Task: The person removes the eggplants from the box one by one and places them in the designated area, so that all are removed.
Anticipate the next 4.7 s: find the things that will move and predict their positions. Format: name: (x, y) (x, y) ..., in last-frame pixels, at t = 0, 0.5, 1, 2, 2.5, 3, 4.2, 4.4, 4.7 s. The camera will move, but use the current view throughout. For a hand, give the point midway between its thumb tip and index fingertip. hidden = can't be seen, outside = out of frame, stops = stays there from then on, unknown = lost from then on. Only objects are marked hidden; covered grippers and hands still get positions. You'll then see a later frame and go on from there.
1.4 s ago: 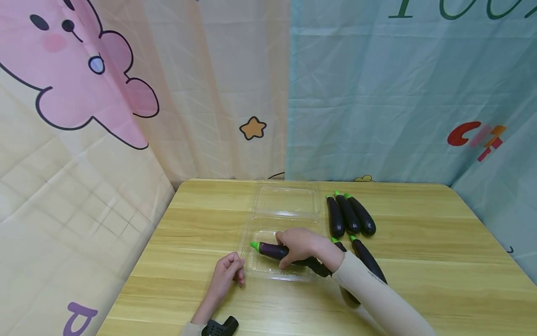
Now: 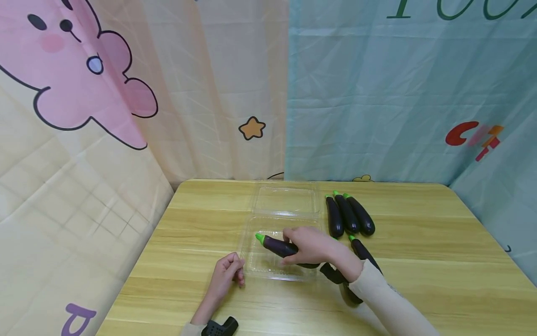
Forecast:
dark purple eggplant with green stem: (288, 250) (293, 246) (303, 240) (334, 238) (351, 238) (367, 243) (387, 257) (388, 260) (388, 262)
right hand: (283, 257) (289, 252) (298, 245) (329, 242) (347, 240) (362, 243) (381, 252) stops

